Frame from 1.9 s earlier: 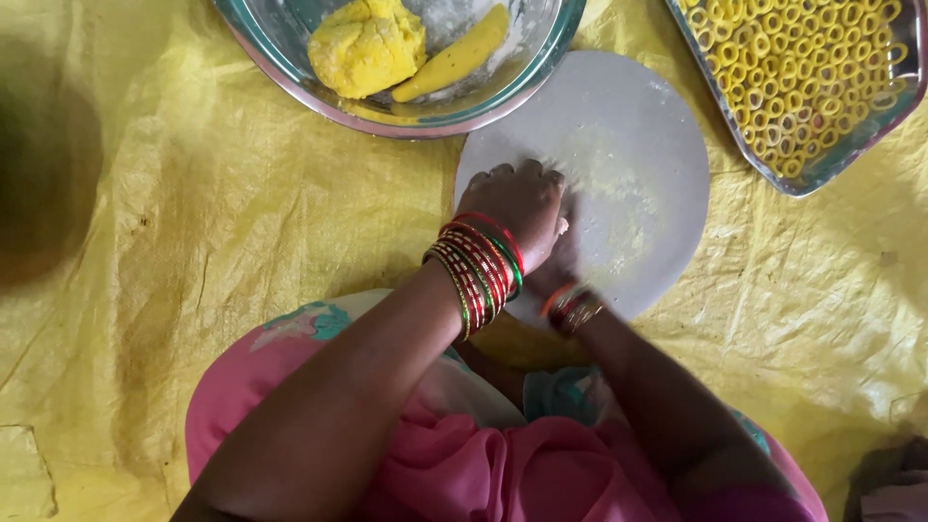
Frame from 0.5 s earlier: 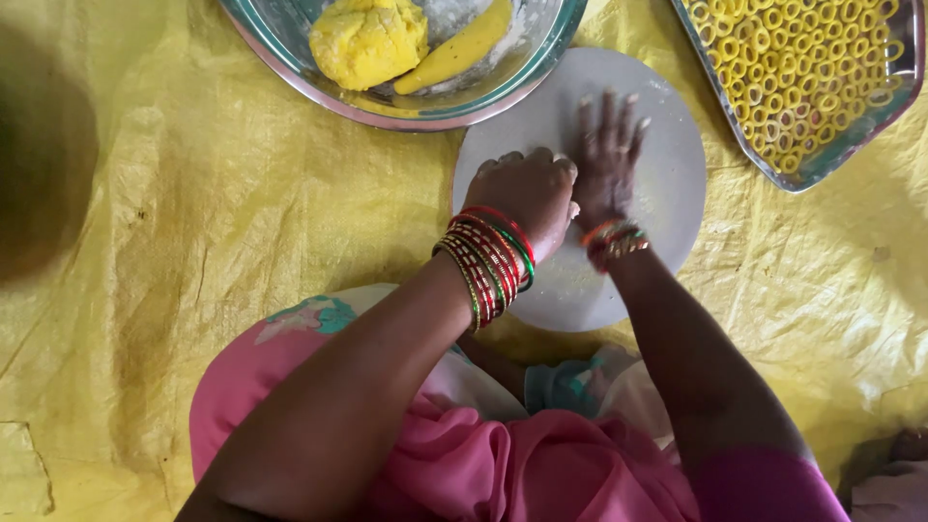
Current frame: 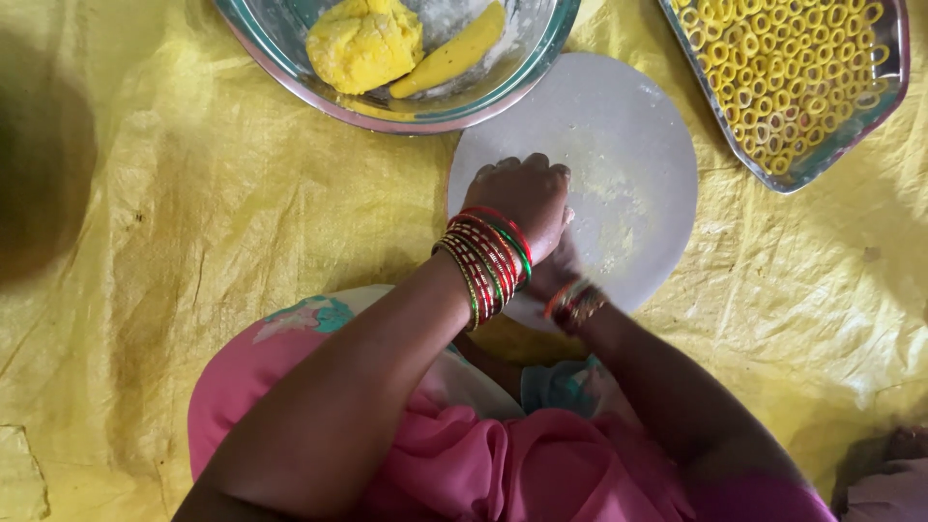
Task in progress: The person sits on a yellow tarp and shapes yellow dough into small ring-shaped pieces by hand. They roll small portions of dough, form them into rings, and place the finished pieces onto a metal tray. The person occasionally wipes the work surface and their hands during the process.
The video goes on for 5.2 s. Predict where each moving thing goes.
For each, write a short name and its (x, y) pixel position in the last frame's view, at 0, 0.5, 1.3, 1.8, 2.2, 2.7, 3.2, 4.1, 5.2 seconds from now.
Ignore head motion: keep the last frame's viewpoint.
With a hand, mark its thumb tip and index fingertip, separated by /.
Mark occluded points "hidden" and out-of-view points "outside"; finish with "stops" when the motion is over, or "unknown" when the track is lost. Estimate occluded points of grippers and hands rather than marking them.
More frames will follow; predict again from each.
small yellow dough piece: hidden hidden hidden hidden hidden (577, 228) hidden hidden (611, 229)
right hand: (501, 226)/(502, 187) (496, 244)/(514, 190) (557, 177)/(586, 124) (548, 187)/(571, 137) (530, 219)/(552, 162) (575, 176)/(603, 122) (503, 217)/(517, 167) (535, 224)/(546, 173) (656, 154)/(676, 135)

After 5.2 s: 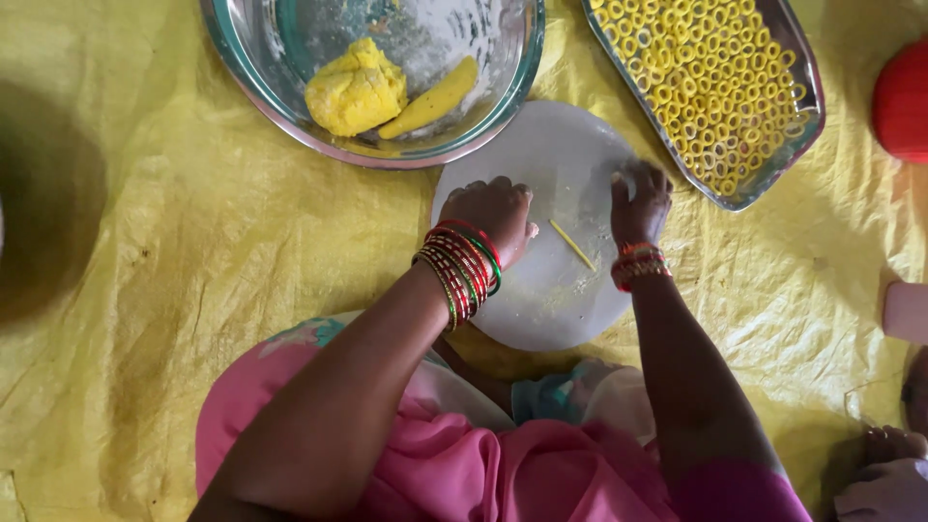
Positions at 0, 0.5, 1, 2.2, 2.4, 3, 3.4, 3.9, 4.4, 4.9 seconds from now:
small yellow dough piece: (573, 245) (580, 238) (629, 328) (631, 343) (628, 349) (633, 326) (633, 325) (638, 324) (650, 325) (641, 324)
left hand: (533, 228)/(513, 207) (535, 242)/(534, 208) (571, 266)/(568, 244) (602, 282)/(545, 271) (611, 280)/(540, 280) (572, 243)/(566, 247) (582, 263)/(567, 255) (582, 241)/(567, 251) stops
right hand: (615, 181)/(630, 165) (584, 236)/(586, 227) (608, 302)/(586, 284) (565, 293)/(579, 291) (569, 294)/(562, 278) (614, 266)/(592, 256) (613, 257)/(583, 263) (601, 271)/(605, 256) (605, 285)/(611, 262) (611, 279)/(608, 258)

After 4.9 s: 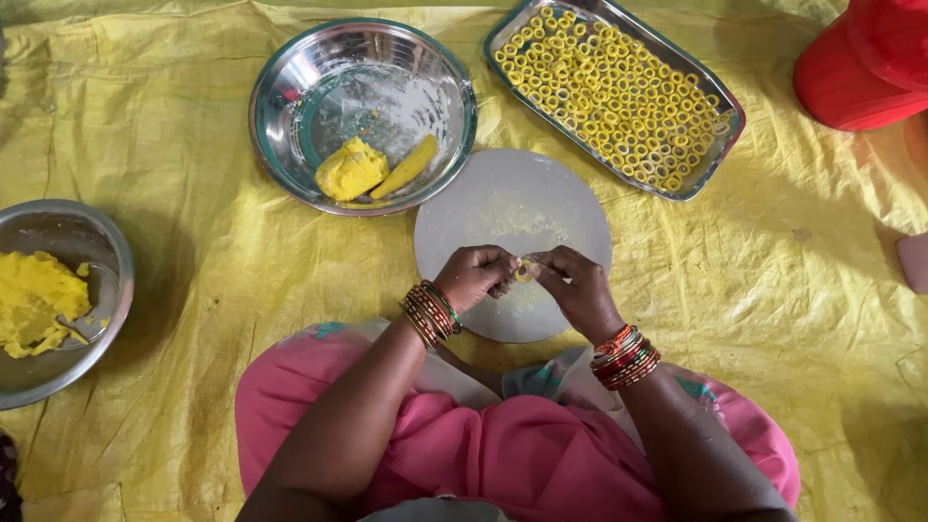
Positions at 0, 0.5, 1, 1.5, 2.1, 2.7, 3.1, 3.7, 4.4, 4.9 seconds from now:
left hand: (517, 260)/(515, 275) (517, 267)/(516, 277) (518, 268)/(513, 276) (517, 259)/(511, 278) (516, 262)/(504, 280) (519, 268)/(517, 271) (520, 272)/(518, 270) (516, 272)/(518, 264) (506, 256)/(506, 248) (499, 248)/(499, 239)
right hand: (534, 272)/(530, 261) (528, 278)/(526, 259) (525, 280)/(530, 265) (523, 277)/(529, 266) (528, 283)/(523, 280) (536, 271)/(525, 277) (536, 274)/(527, 279) (538, 267)/(525, 276) (541, 285)/(536, 274) (622, 233)/(609, 228)

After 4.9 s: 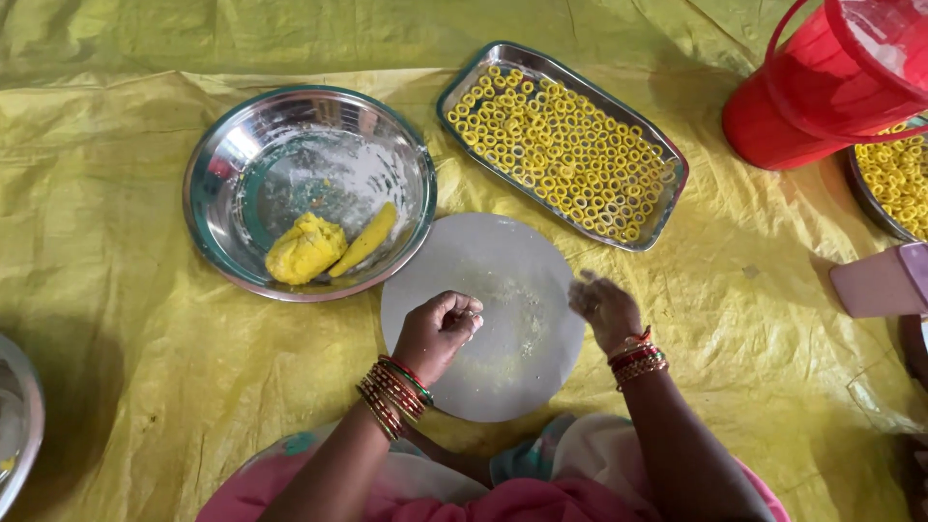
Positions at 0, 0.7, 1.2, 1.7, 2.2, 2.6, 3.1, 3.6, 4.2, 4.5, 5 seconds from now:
left hand: (478, 321)/(477, 310) (464, 322)/(461, 323) (420, 282)/(428, 281) (372, 249)/(366, 246) (434, 270)/(433, 267) (451, 342)/(441, 308) (459, 337)/(455, 305) (457, 324)/(452, 299) (449, 324)/(443, 298) (463, 356)/(443, 298) (468, 382)/(442, 294)
right hand: (595, 276)/(581, 269) (584, 290)/(573, 292) (554, 306)/(554, 311) (553, 311)/(550, 315) (550, 304)/(546, 319) (531, 333)/(532, 338) (460, 262)/(463, 253) (469, 272)/(476, 238) (471, 327)/(489, 283) (500, 262)/(521, 228) (467, 359)/(462, 307)

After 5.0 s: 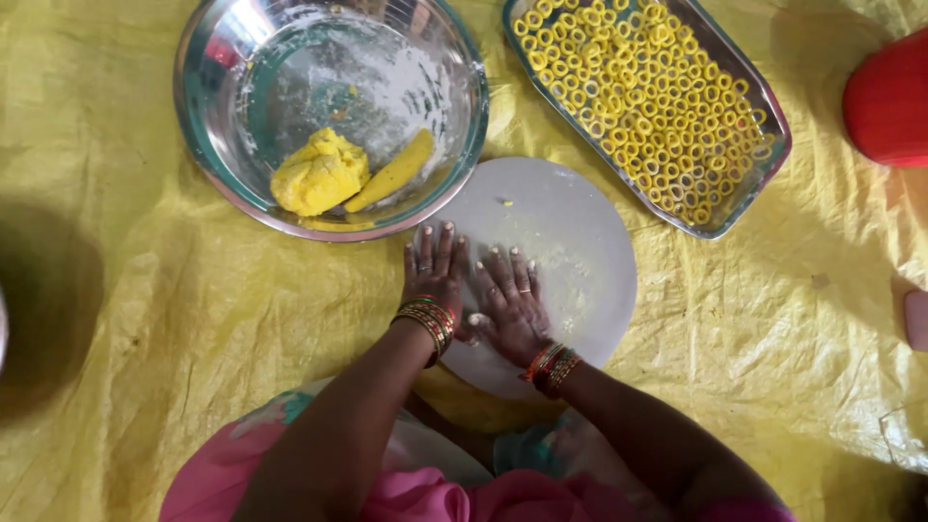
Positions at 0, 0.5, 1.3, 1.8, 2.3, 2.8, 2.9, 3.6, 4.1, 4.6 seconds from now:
right hand: (473, 314)/(481, 256) (537, 239)/(553, 185) (544, 262)/(557, 207) (531, 280)/(543, 228) (491, 318)/(500, 260) (479, 329)/(484, 268) (482, 315)/(489, 256) (520, 215)/(546, 161) (510, 194)/(543, 147) (498, 211)/(531, 163)

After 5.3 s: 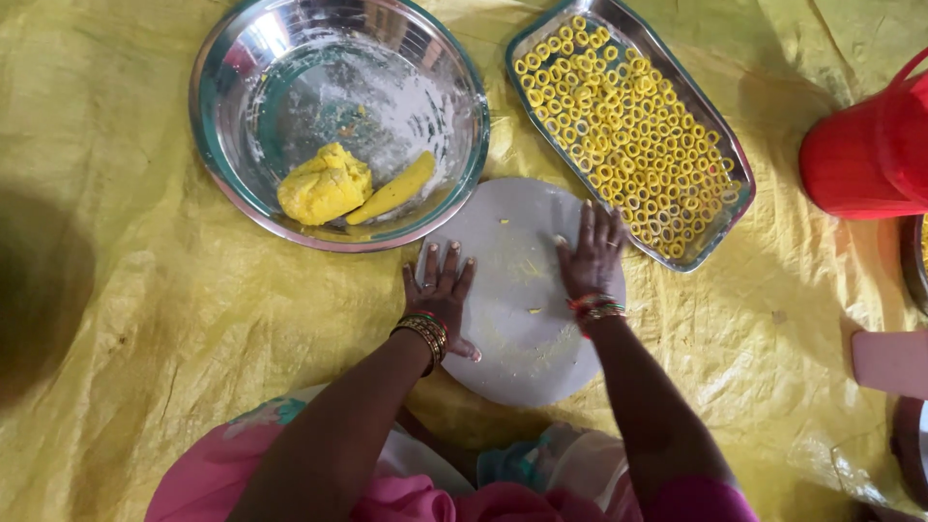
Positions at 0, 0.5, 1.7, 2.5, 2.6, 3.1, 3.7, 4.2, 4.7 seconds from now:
right hand: (556, 242)/(585, 203) (533, 236)/(561, 185) (555, 197)/(580, 159) (538, 227)/(567, 184) (511, 243)/(535, 196) (540, 220)/(575, 171) (536, 233)/(566, 182) (550, 271)/(572, 230) (574, 272)/(598, 230)

